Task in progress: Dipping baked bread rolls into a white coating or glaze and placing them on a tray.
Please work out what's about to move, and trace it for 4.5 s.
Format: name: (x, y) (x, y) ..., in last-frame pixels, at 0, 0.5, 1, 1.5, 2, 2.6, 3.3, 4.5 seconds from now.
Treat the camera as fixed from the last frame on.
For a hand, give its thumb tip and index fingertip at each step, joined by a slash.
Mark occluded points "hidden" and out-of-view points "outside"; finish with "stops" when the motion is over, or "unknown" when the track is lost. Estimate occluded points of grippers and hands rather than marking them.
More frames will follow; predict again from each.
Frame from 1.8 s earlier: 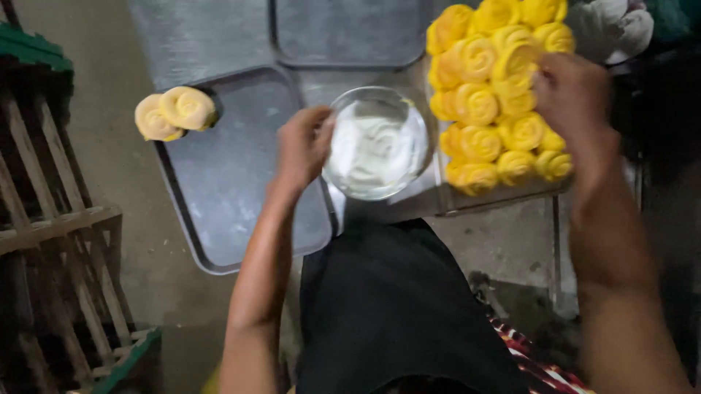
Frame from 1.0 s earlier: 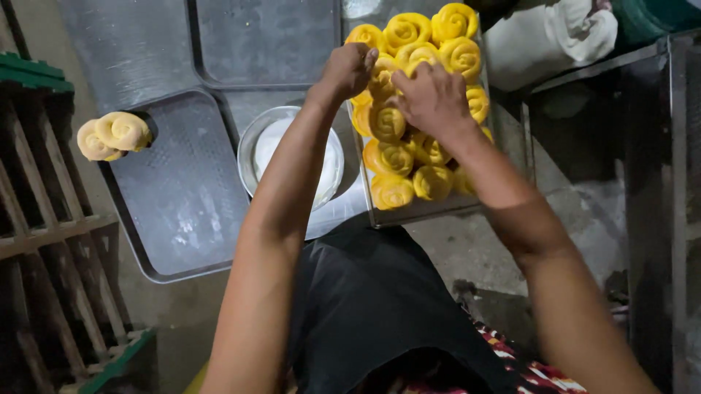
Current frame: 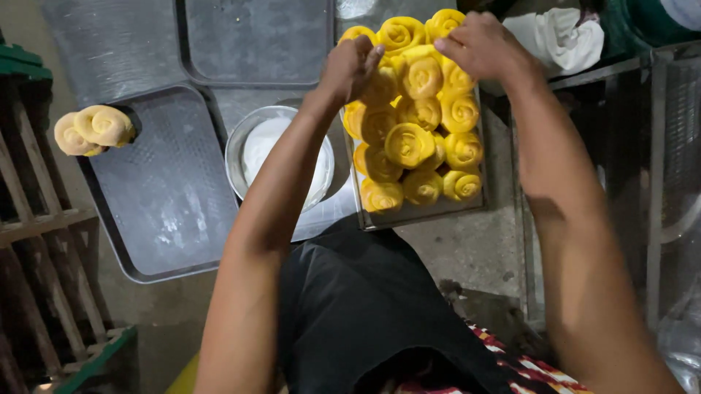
yellow spiral bread roll: (379, 83) (373, 103) (384, 112) (373, 117) stops
yellow spiral bread roll: (421, 74) (423, 105) (425, 101) (427, 110) (420, 84) (282, 155) (268, 158) (305, 144)
yellow spiral bread roll: (458, 72) (464, 100) (462, 103) (484, 123) (476, 135) (435, 129) (296, 166) (309, 169)
left hand: (381, 49)/(369, 58) (404, 138)/(404, 116) (442, 118)/(438, 107) (448, 146)/(438, 124) (394, 75)/(399, 81) (285, 157)/(293, 150) (289, 171)/(283, 154) (310, 154)/(307, 153)
right hand: (439, 46)/(455, 51) (458, 136)/(465, 98) (480, 125)/(462, 96) (484, 152)/(493, 98) (472, 158)/(493, 104) (437, 150)/(458, 105) (311, 186)/(307, 137) (324, 183)/(324, 136)

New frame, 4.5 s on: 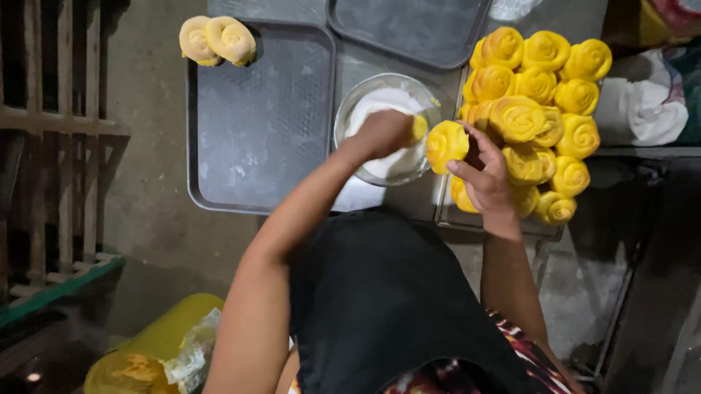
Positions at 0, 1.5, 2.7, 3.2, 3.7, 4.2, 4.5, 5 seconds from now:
yellow spiral bread roll: (524, 163) (524, 163) (524, 163) (524, 163) (524, 163) (524, 163) (524, 163) (592, 154)
yellow spiral bread roll: (516, 118) (516, 118) (516, 118) (516, 118) (516, 118) (516, 118) (516, 118) (658, 90)
yellow spiral bread roll: (414, 128) (322, 132) (278, 63) (274, 54) (293, 44) stops
yellow spiral bread roll: (447, 147) (431, 113) (353, 86) (315, 61) (326, 46) stops
left hand: (408, 139)/(403, 138) (299, 142)/(306, 135) (259, 59)/(257, 56) (257, 71)/(257, 57) (258, 78)/(257, 62) (313, 111)/(313, 101) (418, 147)/(420, 135) (567, 203)/(580, 190)
right hand: (449, 165)/(456, 124) (443, 120)/(443, 119) (374, 96)/(379, 88) (330, 79)/(337, 75) (324, 93)/(330, 87) (502, 192)/(507, 187) (609, 142)/(613, 139) (634, 101)/(639, 100)

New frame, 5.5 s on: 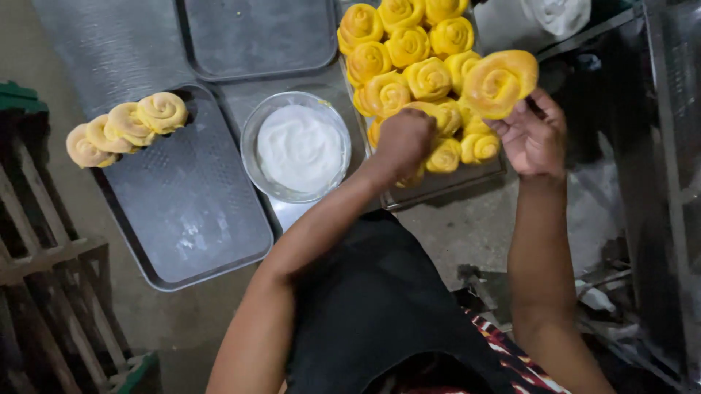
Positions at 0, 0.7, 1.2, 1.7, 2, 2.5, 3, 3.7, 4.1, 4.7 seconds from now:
yellow spiral bread roll: (429, 118) (209, 199) (204, 206) (206, 198) (205, 201) (213, 197) (216, 199) (262, 167) (292, 157) (294, 157)
yellow spiral bread roll: (499, 83) (287, 160) (296, 153) (291, 142) (311, 131) (294, 162) (312, 149) (320, 152) (339, 143) (351, 138)
left hand: (423, 140)/(422, 135) (185, 217)/(190, 212) (183, 224)/(186, 218) (185, 216)/(190, 210) (185, 218)/(188, 213) (194, 212)/(198, 206) (198, 214)/(201, 207) (268, 186)/(266, 175) (301, 178)/(295, 173) (306, 182)/(305, 173)
right hand: (519, 103)/(517, 83) (303, 182)/(292, 173) (295, 160)/(298, 142) (302, 151)/(294, 141) (324, 131)/(322, 127) (292, 181)/(297, 160) (319, 162)/(322, 151) (331, 162)/(328, 148) (355, 149)/(354, 138) (376, 145)/(374, 134)

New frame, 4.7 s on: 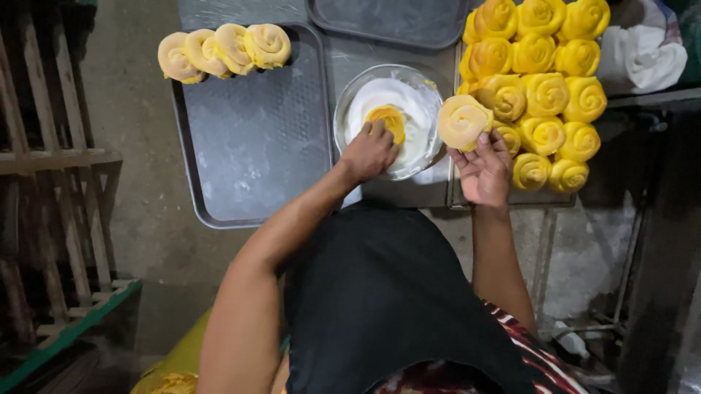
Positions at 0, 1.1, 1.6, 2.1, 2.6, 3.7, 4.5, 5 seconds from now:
yellow spiral bread roll: (384, 125) (185, 160) (166, 127) (174, 114) (195, 95) stops
yellow spiral bread roll: (464, 121) (297, 58) (296, 42) stops
yellow spiral bread roll: (503, 98) (503, 98) (503, 98) (503, 98) (503, 98) (495, 95) (509, 124) (503, 123)
yellow spiral bread roll: (545, 95) (545, 95) (545, 95) (545, 95) (545, 95) (539, 98) (554, 128) (554, 126)
yellow spiral bread roll: (584, 98) (584, 98) (584, 98) (584, 98) (584, 98) (602, 101) (633, 117) (640, 119)
left hand: (387, 154)/(388, 144) (188, 172)/(189, 170) (170, 133)/(172, 131) (170, 117)/(172, 116) (158, 153)/(161, 151) (519, 78)/(499, 79) (514, 164)/(514, 148) (504, 167)/(509, 153)
right hand: (484, 136)/(482, 125) (308, 75)/(314, 66) (310, 85)/(308, 85) (336, 147)/(341, 143) (383, 172)/(386, 166) (544, 80)/(546, 81) (555, 163)/(559, 142) (528, 158)/(553, 135)

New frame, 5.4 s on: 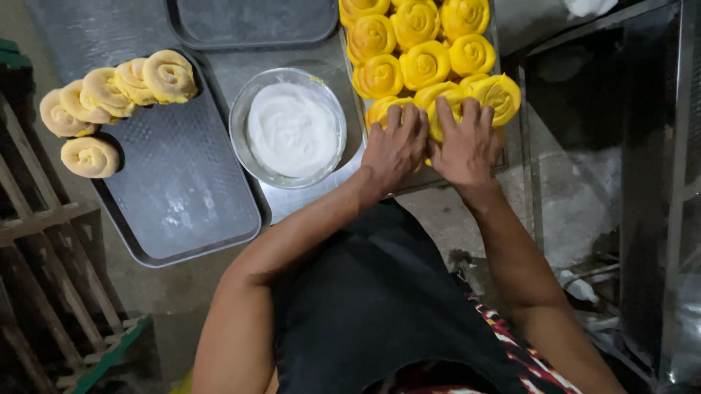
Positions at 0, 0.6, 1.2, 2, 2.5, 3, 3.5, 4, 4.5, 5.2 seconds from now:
yellow spiral bread roll: (392, 115) (405, 119) (293, 110) (305, 121) (280, 123) (308, 123) (298, 112) (249, 150) (241, 159) (238, 158)
yellow spiral bread roll: (445, 112) (462, 139) (489, 131) (495, 127) (488, 127) (469, 135) (392, 137) (305, 139) (299, 134) (304, 148)
left hand: (419, 143)/(422, 109) (413, 142)/(415, 117) (299, 124)/(294, 109) (316, 140)/(311, 131) (292, 153)/(293, 140) (307, 134)/(306, 135) (297, 127)/(296, 125) (237, 164)/(239, 163) (232, 174)/(233, 174) (228, 177)/(229, 176)
right hand: (434, 144)/(440, 93) (451, 151)/(460, 128) (517, 132)/(496, 113) (531, 134)/(512, 100) (525, 137)/(509, 102) (507, 142)/(494, 102) (431, 130)/(415, 111) (341, 152)/(329, 144) (319, 152)/(313, 134) (335, 151)/(332, 142)

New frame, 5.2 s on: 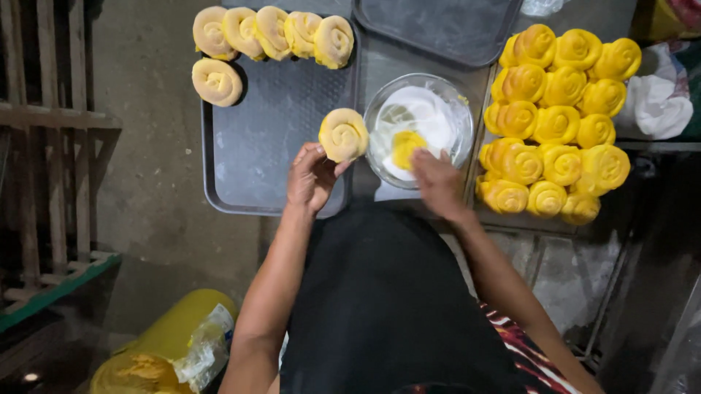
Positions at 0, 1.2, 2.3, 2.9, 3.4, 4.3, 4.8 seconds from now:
yellow spiral bread roll: (343, 135) (312, 122) (232, 83) (243, 77) stops
yellow spiral bread roll: (409, 149) (435, 123) (268, 86) (274, 78) stops
yellow spiral bread roll: (603, 169) (603, 169) (603, 169) (603, 169) (622, 167) (595, 195) (596, 194)
left hand: (321, 148)/(322, 149) (296, 134)/(297, 133) (221, 99)/(223, 85) (243, 129)/(242, 119) (468, 149)/(470, 139) (510, 144)/(496, 142) (541, 180)/(540, 173)
right hand: (422, 163)/(422, 154) (442, 141)/(446, 128) (296, 105)/(303, 101) (411, 181)/(411, 175) (613, 187)/(620, 184) (554, 212)/(572, 200) (554, 211)/(570, 200)

